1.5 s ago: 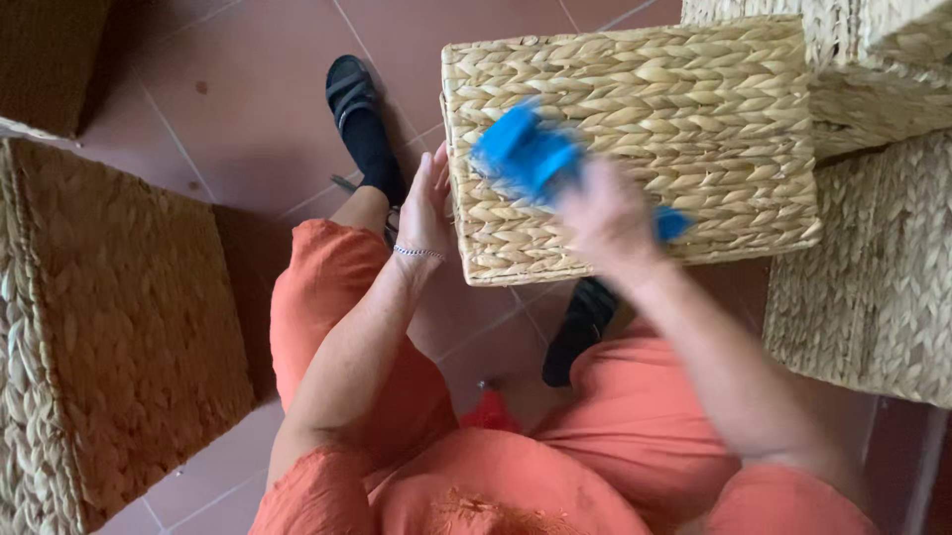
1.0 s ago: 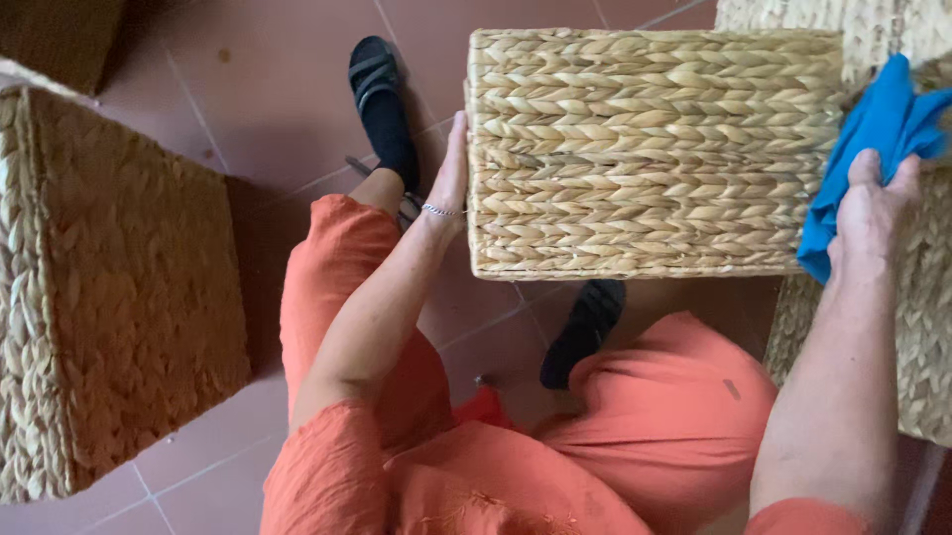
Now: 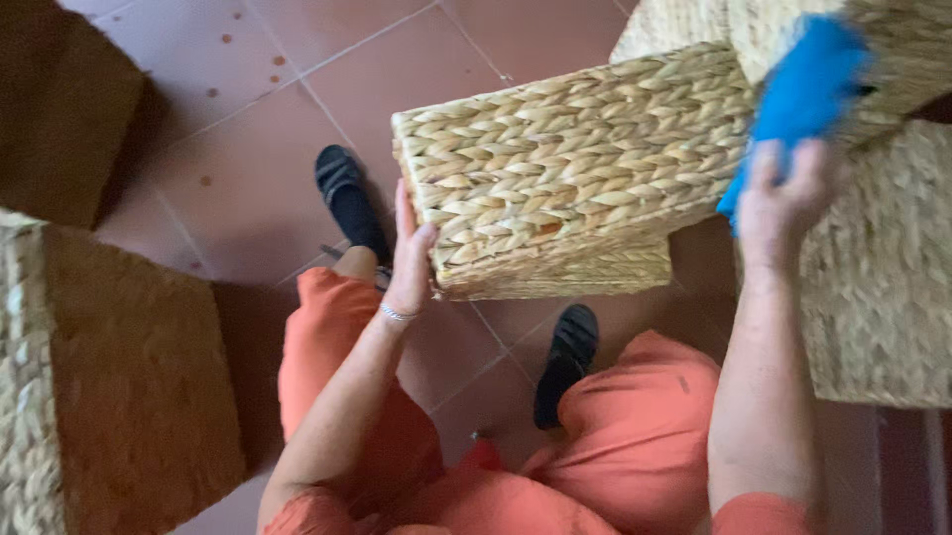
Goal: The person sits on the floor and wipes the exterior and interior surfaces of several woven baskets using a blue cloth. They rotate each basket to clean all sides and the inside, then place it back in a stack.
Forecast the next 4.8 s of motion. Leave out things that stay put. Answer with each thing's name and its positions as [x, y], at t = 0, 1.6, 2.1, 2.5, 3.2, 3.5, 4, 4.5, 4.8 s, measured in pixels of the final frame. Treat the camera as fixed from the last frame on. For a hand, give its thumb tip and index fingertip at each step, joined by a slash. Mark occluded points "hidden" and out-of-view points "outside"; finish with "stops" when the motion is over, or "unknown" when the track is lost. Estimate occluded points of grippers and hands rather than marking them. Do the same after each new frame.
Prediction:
rectangular woven basket: [580, 171] [330, 117] [400, 140] [453, 105] [453, 95] [456, 110] [538, 113] [589, 152] [576, 173]
blue cloth: [803, 97] hidden hidden hidden hidden [463, 45] [697, 20] [392, 199] [658, 51]
left hand: [433, 228]/[407, 178] [330, 212]/[280, 152] [448, 166]/[383, 79] [454, 183]/[377, 90] [446, 170]/[390, 87] [439, 156]/[381, 86] [460, 197]/[401, 133] [463, 274]/[421, 208] [467, 284]/[400, 209]

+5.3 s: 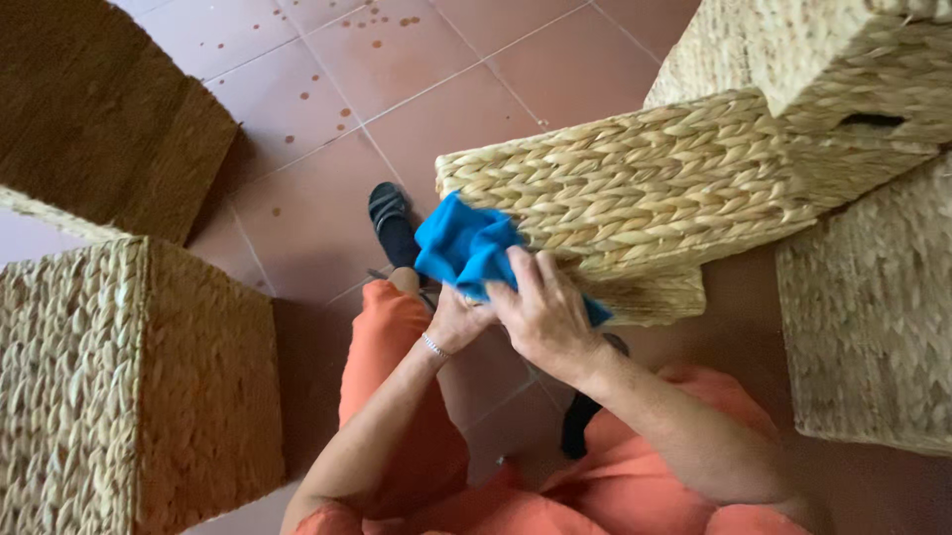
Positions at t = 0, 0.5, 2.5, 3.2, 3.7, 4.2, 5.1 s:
rectangular woven basket: [625, 193] [576, 174] [609, 181] [562, 244] [555, 238] [560, 231] [561, 242]
blue cloth: [472, 248] [761, 120] [793, 268] [610, 278] [670, 264] [439, 299] [467, 326]
left hand: [515, 305]/[474, 238] [509, 277]/[447, 197] [480, 234]/[451, 193] [480, 337]/[421, 262] [481, 336]/[420, 258] [475, 327]/[420, 260] [461, 357]/[422, 288]
right hand: [513, 279]/[514, 272] [743, 189]/[754, 196] [778, 210]/[797, 201] [583, 320]/[595, 319] [656, 300]/[670, 295] [443, 343]/[443, 320] [476, 365]/[484, 354]

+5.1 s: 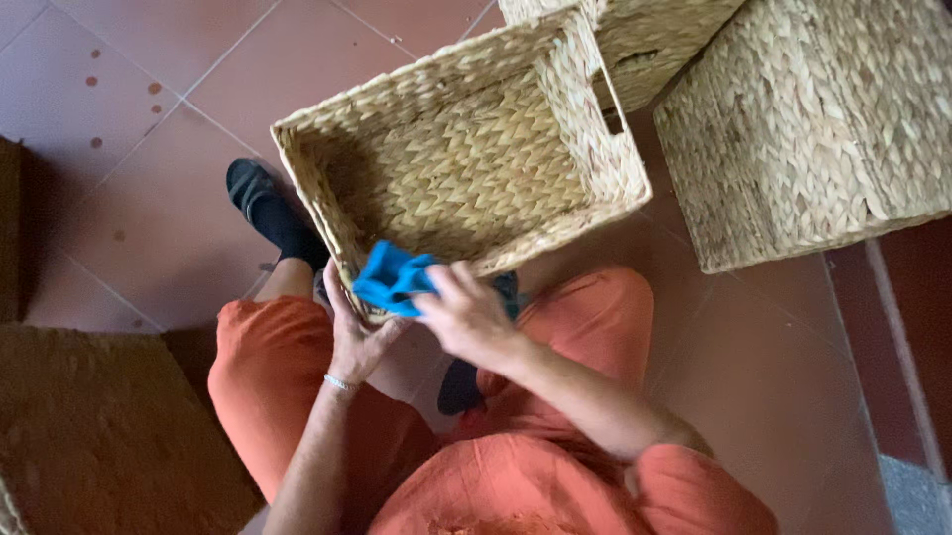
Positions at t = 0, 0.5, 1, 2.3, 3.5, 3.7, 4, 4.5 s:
rectangular woven basket: [464, 160] [467, 160] [485, 155] [464, 118] [454, 153] [458, 155] [459, 160] [457, 148]
blue cloth: [397, 279] [606, 28] [255, 125] [354, 256] [614, 143] [467, 223] [463, 232] [618, 127]
left hand: [403, 312]/[334, 257] [375, 281]/[332, 239] [378, 284]/[336, 235] [306, 240]/[341, 204] [372, 245]/[330, 213] [366, 247]/[322, 219] [362, 244]/[341, 224] [368, 248]/[327, 198]
right hand: [420, 315]/[425, 301] [604, 77]/[619, 50] [302, 159]/[283, 146] [401, 256]/[382, 266] [616, 184]/[619, 161] [483, 273]/[479, 260] [500, 266]/[489, 259] [631, 155]/[636, 129]

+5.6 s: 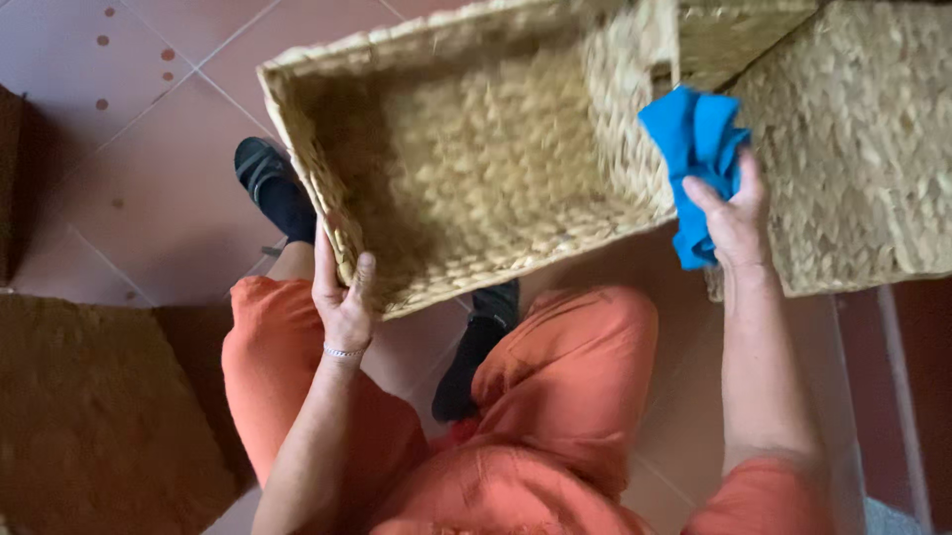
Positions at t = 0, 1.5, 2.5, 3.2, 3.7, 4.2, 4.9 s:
rectangular woven basket: [476, 149] [483, 168] [478, 171] [483, 174] [469, 183] [461, 175] [455, 173]
blue cloth: [696, 153] [526, 177] [538, 173] [570, 165] [481, 199] [387, 251] [417, 251]
left hand: [370, 257]/[324, 213] [375, 281]/[344, 236] [374, 277]/[344, 237] [374, 272]/[347, 235] [377, 252]/[347, 235] [372, 248]/[349, 242] [367, 233]/[320, 196]
right hand: [684, 182]/[714, 137] [539, 210]/[530, 194] [530, 226]/[530, 225] [561, 204]/[569, 206] [495, 220]/[503, 215] [420, 297]/[411, 280] [443, 285]/[438, 274]

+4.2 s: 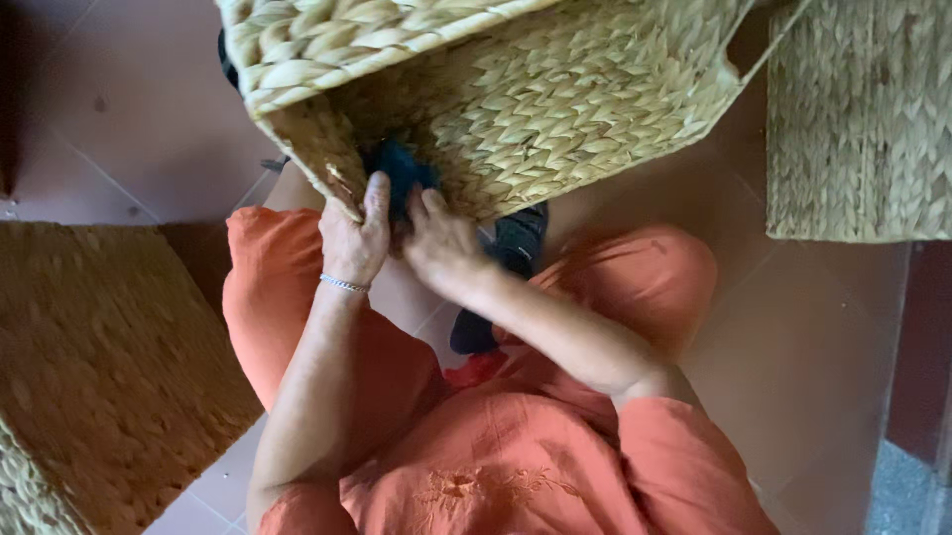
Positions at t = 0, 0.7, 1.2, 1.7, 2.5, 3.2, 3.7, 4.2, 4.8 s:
rectangular woven basket: [491, 82] [484, 81] [491, 76] [499, 69] [509, 44] [495, 93] [547, 77] [539, 90] [520, 102]
blue cloth: [402, 175] [436, 177] [613, 85] [564, 99] [646, 138] outside [278, 193] outside outside
left hand: [382, 179]/[356, 168] [375, 162]/[316, 112] [368, 154]/[316, 112] [381, 158]/[316, 102] [350, 156]/[238, 86] [343, 253]/[265, 156] [379, 265]/[320, 186] [427, 275]/[318, 183] [415, 228]/[297, 166]
right hand: [440, 231]/[429, 210] [465, 217]/[460, 204] [601, 140]/[605, 158] [573, 132]/[594, 163] [671, 148]/[669, 123] [800, 18]/outside [384, 216]/[370, 205] [544, 83]/[547, 97] outside

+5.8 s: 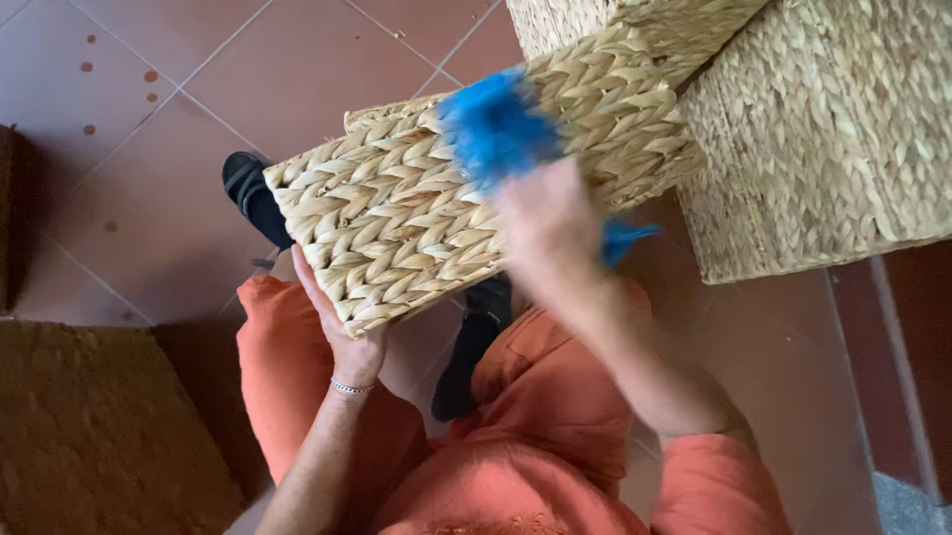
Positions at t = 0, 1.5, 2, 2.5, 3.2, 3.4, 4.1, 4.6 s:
rectangular woven basket: [483, 178] [481, 141] [479, 155] [484, 148] [482, 141] [476, 152] [429, 149] [426, 165]
blue cloth: [498, 134] [708, 129] [705, 167] [362, 220] [389, 126] [343, 193] [359, 254] [568, 115]
left hand: [391, 292]/[300, 255] [351, 251]/[265, 181] [337, 253]/[337, 237] [318, 255]/[356, 229] [321, 251]/[360, 221] [311, 253]/[350, 222] [282, 242]/[307, 236] [298, 230]/[329, 230]
right hand: [516, 198]/[521, 207] [679, 150]/[705, 109] [675, 191]/[701, 173] [399, 246]/[400, 229] [408, 166]/[414, 151] [398, 208]/[385, 204] [374, 284]/[377, 272] [540, 163]/[555, 149]

